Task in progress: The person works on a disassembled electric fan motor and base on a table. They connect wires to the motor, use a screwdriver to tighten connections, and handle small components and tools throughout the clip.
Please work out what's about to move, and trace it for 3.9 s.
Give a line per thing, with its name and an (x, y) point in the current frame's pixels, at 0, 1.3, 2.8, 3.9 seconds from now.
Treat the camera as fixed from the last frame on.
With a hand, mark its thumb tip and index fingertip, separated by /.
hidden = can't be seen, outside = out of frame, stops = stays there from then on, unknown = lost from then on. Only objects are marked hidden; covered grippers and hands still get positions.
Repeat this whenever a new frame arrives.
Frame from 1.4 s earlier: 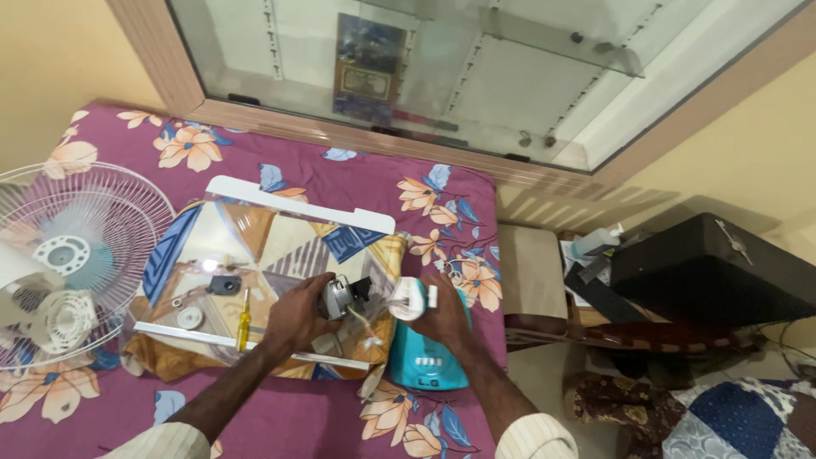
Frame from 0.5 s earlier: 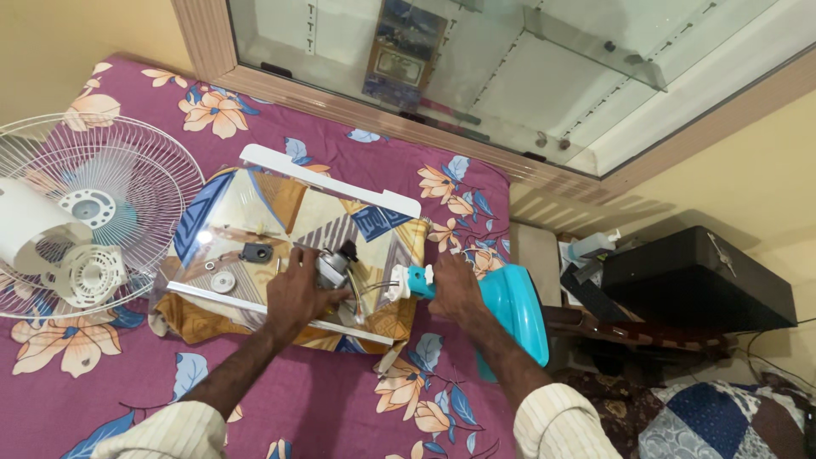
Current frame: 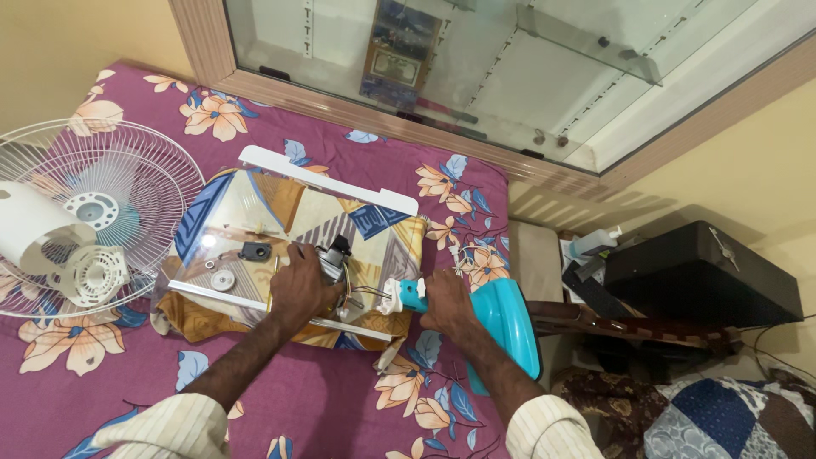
turquoise fan base with neck: (491, 325) (482, 340) (461, 326) (448, 332)
left hand: (348, 286)/(308, 256) (333, 264)/(316, 254) (328, 258)/(318, 269) (327, 259)/(315, 269)
right hand: (431, 313)/(431, 294) (414, 344)/(409, 332) (408, 314)/(416, 290) (418, 325)/(430, 287)

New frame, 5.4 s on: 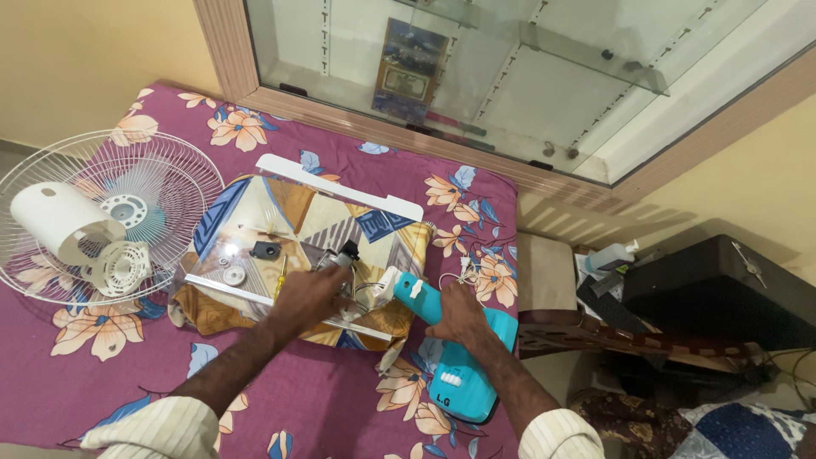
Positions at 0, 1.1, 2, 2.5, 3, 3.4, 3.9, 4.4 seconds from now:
grey metal fan motor: (335, 266) (330, 254) (331, 254) (328, 257) (330, 265) (334, 266) (332, 265) (318, 268)
left hand: (355, 307)/(348, 276) (352, 257)/(352, 254) (342, 282)/(343, 259) (339, 288)/(341, 268) (336, 301)/(328, 255) (334, 304)/(330, 256) (350, 274)/(356, 275) (361, 293)/(361, 290)

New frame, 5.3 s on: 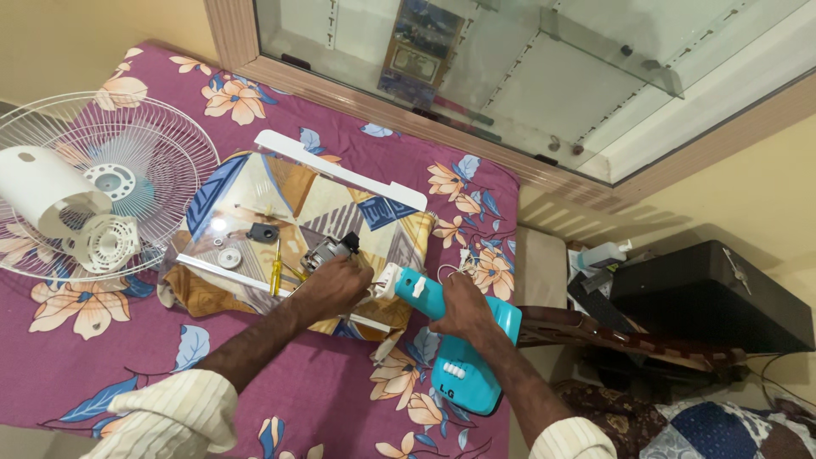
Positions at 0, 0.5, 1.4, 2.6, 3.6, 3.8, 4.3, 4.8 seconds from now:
left hand: (367, 293)/(360, 285) (357, 286)/(360, 284) (354, 254)/(365, 246) (361, 250)/(361, 243) (377, 271)/(368, 281) (373, 265)/(373, 276) (375, 266)/(375, 279) (364, 263)/(365, 271)

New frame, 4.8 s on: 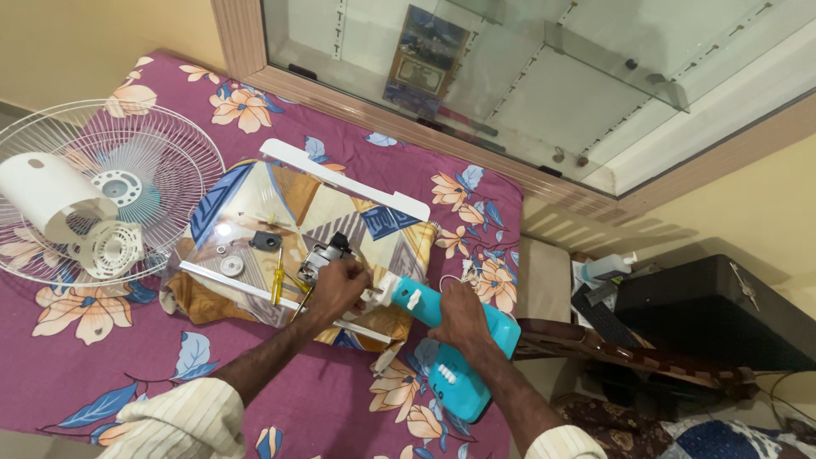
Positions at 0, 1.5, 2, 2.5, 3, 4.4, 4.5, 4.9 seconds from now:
turquoise fan base with neck: (460, 349) (475, 324) (476, 321) (474, 315) (475, 313) (449, 345) (450, 343) (455, 335)
left hand: (366, 273)/(367, 281) (362, 253)/(375, 252) (361, 265)/(365, 258) (358, 258)/(361, 224) (366, 237)/(368, 239) (372, 270)/(372, 270) stops
right hand: (432, 335)/(447, 296) (438, 315)/(451, 297) (444, 311)/(454, 290) (440, 309)/(448, 279) (439, 307)/(450, 274) (420, 324)/(431, 278) (417, 318)/(435, 274) (375, 310)/(377, 299)

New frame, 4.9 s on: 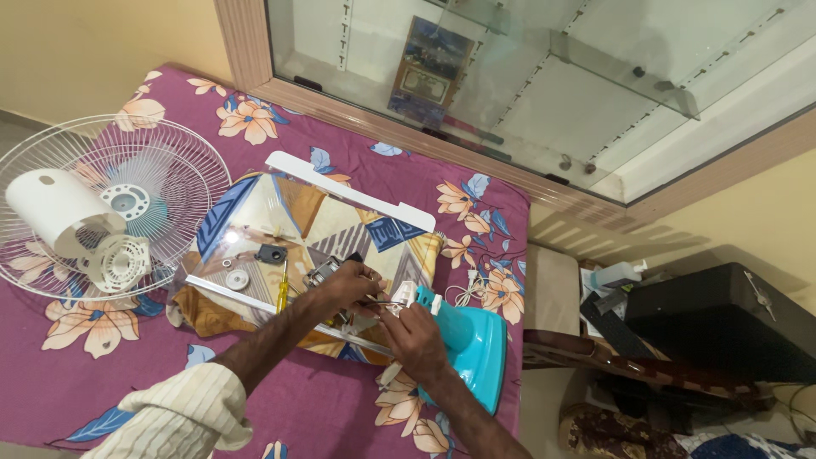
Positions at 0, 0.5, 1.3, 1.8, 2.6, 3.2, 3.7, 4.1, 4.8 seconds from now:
grey metal fan motor: (328, 272) (328, 272) (328, 272) (328, 272) (328, 272) (352, 284) (398, 297) (409, 300) (406, 306)
turquoise fan base with neck: (462, 349) (460, 347) (466, 341) (473, 327) (456, 361) (437, 376) (441, 377) (443, 381) (450, 393)
left hand: (384, 281)/(381, 287) (373, 319)/(399, 281) (382, 333)/(414, 304) (400, 358)/(405, 320) (411, 326)/(404, 298) (343, 346)/(360, 263) (397, 317)/(397, 278) (401, 336)/(405, 277) (462, 325)/(460, 346)
right hand: (381, 324)/(383, 313) (395, 328)/(395, 321) (426, 346)/(434, 342) (425, 353)/(430, 352) (425, 278)/(431, 282) (428, 299)/(434, 306) (471, 318)/(477, 324) (488, 322)/(491, 328) (474, 364)/(479, 360)

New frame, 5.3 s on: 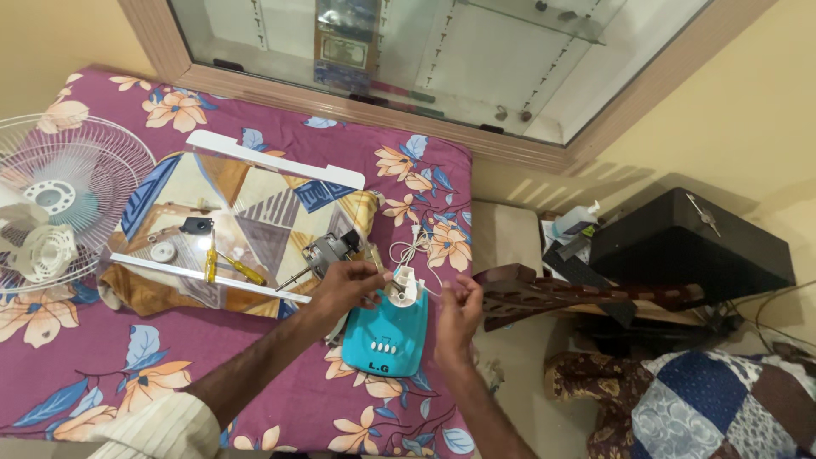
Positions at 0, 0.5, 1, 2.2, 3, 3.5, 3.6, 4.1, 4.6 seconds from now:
right hand: (443, 286)/(452, 280) (457, 289)/(456, 286) (433, 289)/(422, 283) (406, 298)/(401, 290) (405, 300)/(398, 289) (404, 298)/(399, 289) (404, 300)/(402, 292) (402, 297)/(405, 293) (401, 304)/(405, 292)

